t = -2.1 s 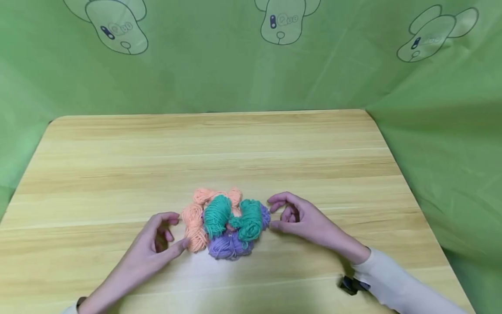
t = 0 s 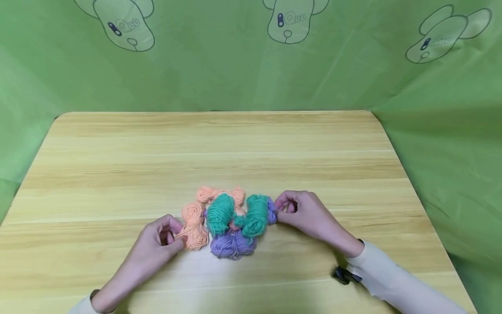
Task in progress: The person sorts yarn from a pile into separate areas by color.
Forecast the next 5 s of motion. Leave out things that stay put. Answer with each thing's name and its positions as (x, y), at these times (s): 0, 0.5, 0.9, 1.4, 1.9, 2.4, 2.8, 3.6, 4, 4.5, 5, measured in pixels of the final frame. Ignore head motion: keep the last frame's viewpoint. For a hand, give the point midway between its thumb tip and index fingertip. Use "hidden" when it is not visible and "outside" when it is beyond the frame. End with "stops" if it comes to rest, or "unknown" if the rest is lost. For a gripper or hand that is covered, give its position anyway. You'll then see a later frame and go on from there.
small purple yarn bundle: (271, 210) (275, 205) (279, 202) (288, 197) (311, 189) (328, 190) (342, 190) (364, 189) stops
right hand: (289, 212) (296, 207) (303, 206) (313, 201) (334, 193) (350, 194) (363, 196) (381, 195) (382, 198) (383, 198) (389, 189)

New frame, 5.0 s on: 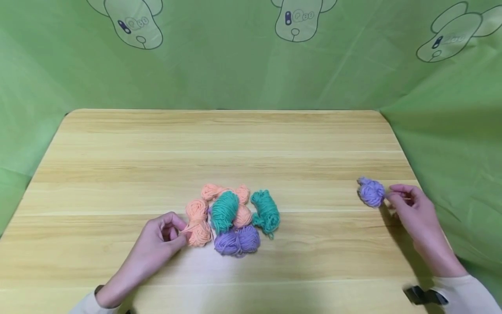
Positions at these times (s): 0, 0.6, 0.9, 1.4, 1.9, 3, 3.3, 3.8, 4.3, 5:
figure-eight peach yarn bundle: (198, 222) (190, 218) (182, 210) (162, 198) (151, 189) (130, 186) (129, 187) (125, 189) (126, 193) (127, 193)
left hand: (203, 233) (195, 227) (187, 220) (171, 208) (159, 198) (138, 194) (136, 196) (134, 198) stops
right hand: (396, 191) (380, 179) (361, 179) (328, 185) (308, 197) (268, 230) (265, 233) (262, 238) stops

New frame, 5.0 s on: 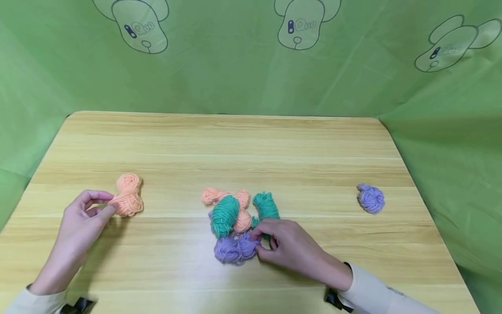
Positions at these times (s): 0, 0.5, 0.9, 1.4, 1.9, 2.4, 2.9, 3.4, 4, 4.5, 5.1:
large purple yarn bundle: (236, 249) (237, 250) (238, 251) (243, 251) (258, 247) (275, 231) (298, 212) (316, 204) (333, 199) (348, 200) (356, 200)
left hand: (132, 201) (130, 200) (131, 195) (139, 191) (156, 189) (171, 191) (185, 192) (199, 193) (210, 191) (217, 195) (221, 195)
right hand: (266, 244) (268, 245) (268, 246) (274, 249) (290, 249) (307, 236) (326, 222) (343, 215) (358, 211) (368, 214) (375, 215)

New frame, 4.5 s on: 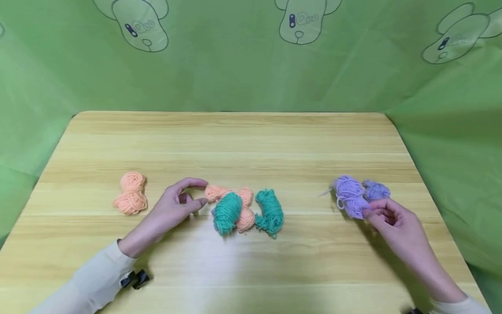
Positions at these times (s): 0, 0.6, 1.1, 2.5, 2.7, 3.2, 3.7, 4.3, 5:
long thin peach yarn skein: (229, 192) (229, 192) (229, 192) (220, 189) (218, 188) (207, 186) (199, 186) (188, 184) (169, 184)
left hand: (219, 193) (224, 192) (225, 193) (216, 187) (213, 185) (203, 184) (194, 182) (182, 181) (164, 181)
right hand: (374, 211) (381, 212) (383, 212) (387, 207) (386, 202) (365, 197) (338, 194) (295, 205) (270, 215)

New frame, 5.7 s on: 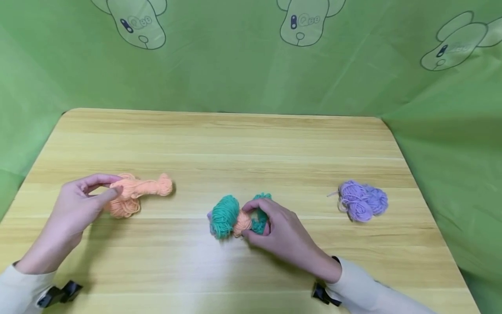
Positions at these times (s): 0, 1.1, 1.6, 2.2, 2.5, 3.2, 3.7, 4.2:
small peach yarn ball: (242, 224) (240, 228) (242, 231) (243, 232) (243, 232) (250, 222) (256, 217) (258, 214)
left hand: (140, 183) (131, 181) (130, 179) (141, 180) (151, 183) (180, 192) (192, 198) (201, 202)
right hand: (256, 222) (253, 226) (257, 229) (258, 231) (258, 230) (266, 222) (272, 218) (274, 214)

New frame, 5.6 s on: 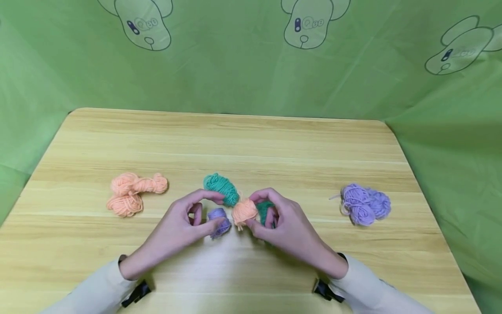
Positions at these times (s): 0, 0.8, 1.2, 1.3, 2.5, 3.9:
small peach yarn ball: (245, 212) (242, 218) (242, 220) (243, 219) (238, 225) hidden
small purple yarn roll: (220, 222) (220, 222) (220, 222) (220, 222) (218, 223) (223, 232)
left hand: (237, 211) (228, 210) (225, 210) (224, 210) (213, 208) (212, 207)
right hand: (261, 212) (258, 217) (259, 217) (258, 216) (234, 223) (233, 229)

